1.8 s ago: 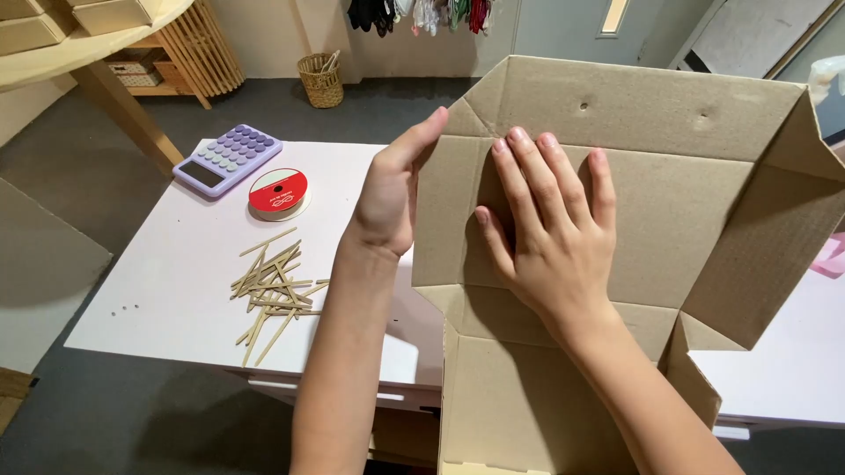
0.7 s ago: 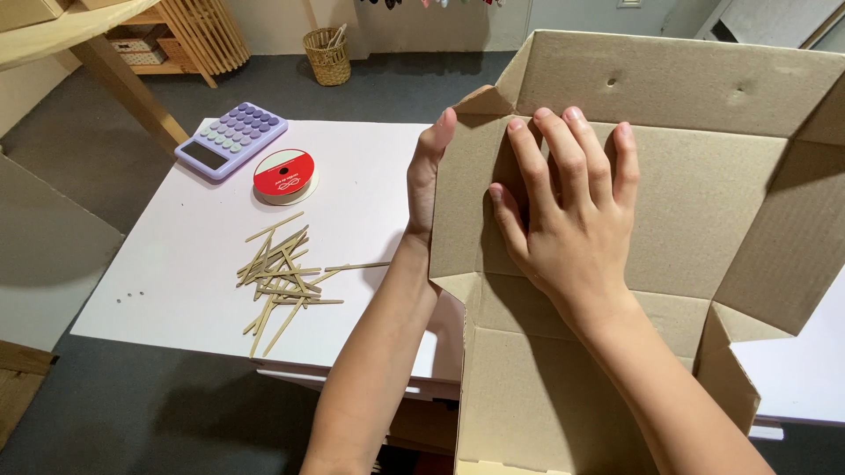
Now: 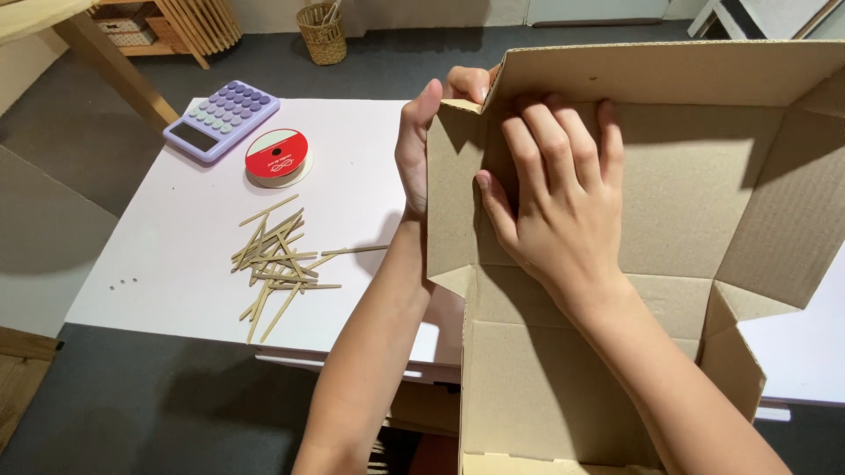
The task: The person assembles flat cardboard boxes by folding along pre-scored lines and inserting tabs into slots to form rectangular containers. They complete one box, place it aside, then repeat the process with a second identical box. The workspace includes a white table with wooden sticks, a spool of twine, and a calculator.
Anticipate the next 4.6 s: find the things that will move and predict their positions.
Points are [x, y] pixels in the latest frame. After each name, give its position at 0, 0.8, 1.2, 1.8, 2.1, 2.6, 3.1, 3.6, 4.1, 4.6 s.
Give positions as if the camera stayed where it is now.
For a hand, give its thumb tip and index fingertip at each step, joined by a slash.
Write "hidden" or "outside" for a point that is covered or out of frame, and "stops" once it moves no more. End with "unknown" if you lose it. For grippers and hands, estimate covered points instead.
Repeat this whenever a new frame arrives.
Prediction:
brown cardboard box: [614, 277] [612, 290] [613, 291] [600, 298] [603, 294] [629, 281] [621, 282] [638, 343] [646, 402] [621, 368]
left hand: [437, 84]/[479, 106] [473, 75]/[542, 72] [512, 99]/[492, 128] [517, 98]/[497, 126] [515, 98]/[494, 125] [481, 46]/[551, 107] [497, 168]/[503, 128] [485, 261]/[509, 180] [489, 382]/[491, 267] [496, 418]/[501, 290]
right hand: [483, 170]/[510, 120] [476, 168]/[543, 92] [516, 168]/[530, 113] outside [838, 79]/[742, 77] outside/[839, 101] outside outside/[793, 230] outside/[830, 305] [774, 434]/[771, 321]

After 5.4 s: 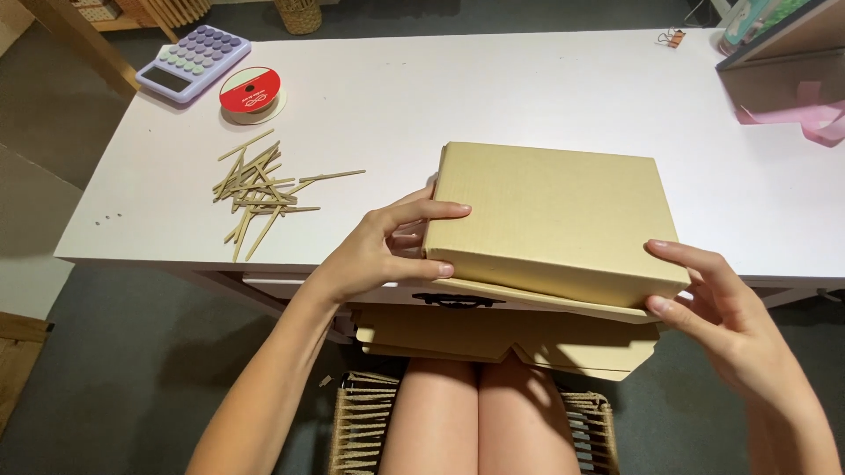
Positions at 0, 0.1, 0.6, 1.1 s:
brown cardboard box: [554, 224] [548, 224] [549, 231] outside
left hand: [447, 271]/[466, 211] [447, 276]/[461, 218] [450, 260]/[465, 239] [774, 282]/[775, 193]
right hand: [658, 304]/[651, 253] [656, 304]/[647, 259] [656, 299]/[640, 283] outside

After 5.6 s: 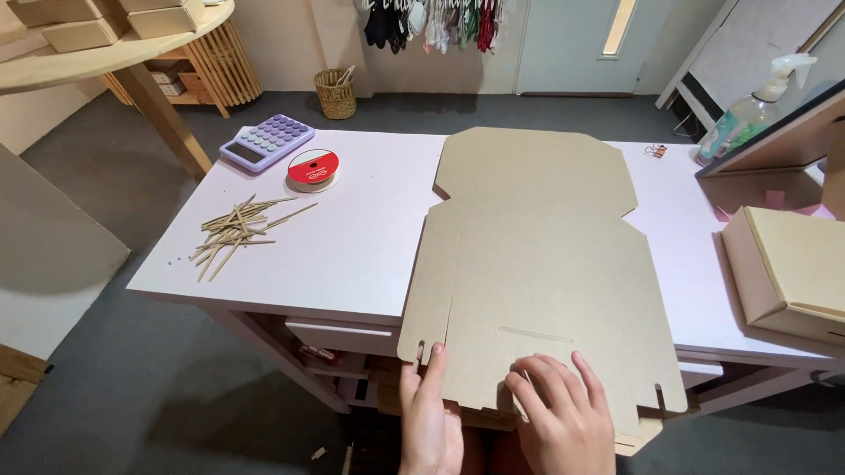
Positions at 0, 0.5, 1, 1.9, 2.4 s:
flat die-cut cardboard box blank: [539, 270] [535, 256] [532, 244] [524, 266] [531, 261]

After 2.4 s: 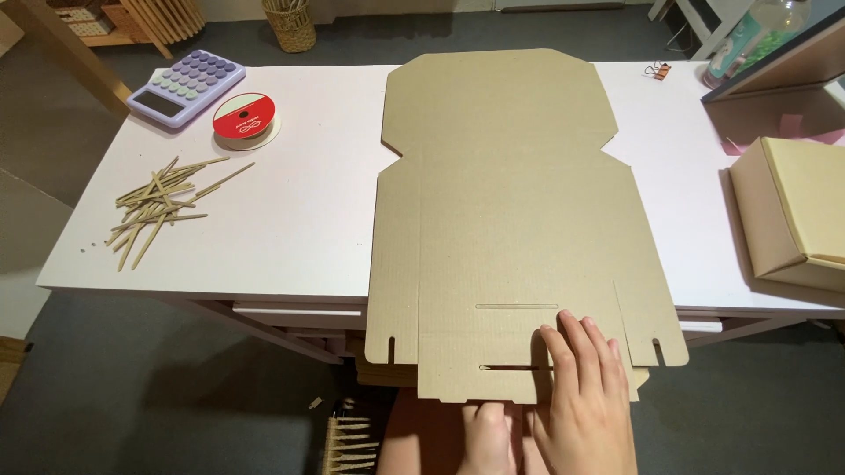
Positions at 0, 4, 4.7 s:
flat die-cut cardboard box blank: [512, 218] [543, 228] [526, 228]
right hand: [548, 406]/[545, 329] [574, 428]/[564, 393] [567, 414]/[544, 385]

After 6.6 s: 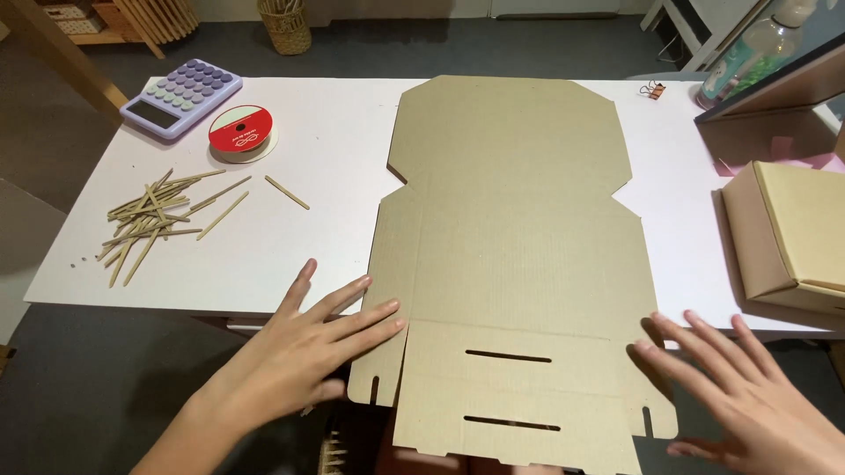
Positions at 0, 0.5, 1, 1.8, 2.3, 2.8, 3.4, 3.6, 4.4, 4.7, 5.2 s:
flat die-cut cardboard box blank: [515, 257] [507, 263] [522, 252] [600, 229] [546, 315] [535, 344] [521, 299] [510, 236] [508, 240] [502, 228] [506, 273]
left hand: [348, 402]/[403, 321] [319, 294]/[376, 291] [400, 238]/[399, 208] [371, 238]/[382, 180] [405, 267]/[343, 322] [417, 313]/[410, 296] [388, 237]/[391, 199] [393, 113]/[403, 110] [412, 187]/[404, 123] [424, 173]/[421, 125] [408, 214]/[425, 184]
right hand: [671, 443]/[646, 340] [775, 350]/[661, 324] [632, 264]/[635, 223] [769, 335]/[775, 274] [688, 306]/[706, 303] [653, 247]/[761, 7] [612, 214]/[709, 119] unknown

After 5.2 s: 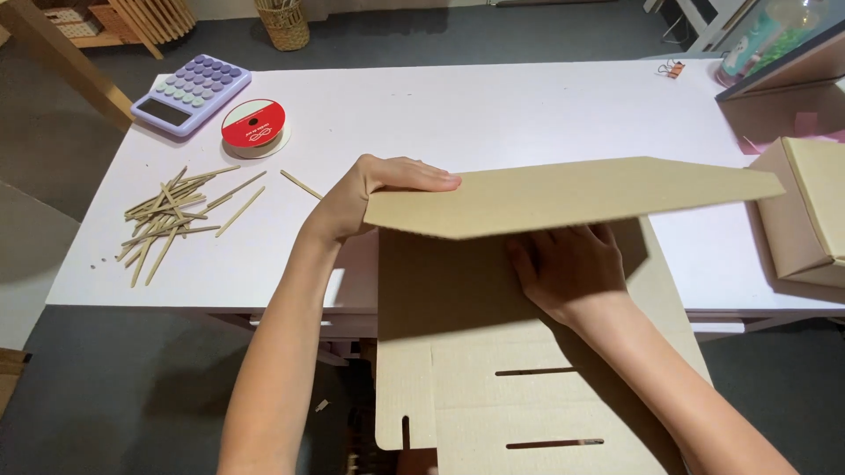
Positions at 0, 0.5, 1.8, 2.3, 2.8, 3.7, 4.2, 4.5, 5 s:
flat die-cut cardboard box blank: [528, 270] [523, 265] [524, 227] [517, 230] [518, 226] [519, 197] [521, 209] [520, 223] [516, 214]
left hand: [432, 215]/[448, 183] [391, 283]/[364, 149] [477, 302]/[465, 303] [401, 324]/[473, 291] [414, 318]/[469, 288] [457, 297]/[434, 254] [460, 272]/[421, 239] [462, 278]/[464, 266] [485, 302]/[514, 283]
right hand: [513, 246]/[526, 219] [743, 367]/[669, 249] [595, 308]/[591, 293] [632, 378]/[592, 290] [636, 328]/[592, 291] [594, 316]/[690, 278] [569, 309]/[595, 263] [553, 314]/[581, 277] [552, 312]/[538, 276]

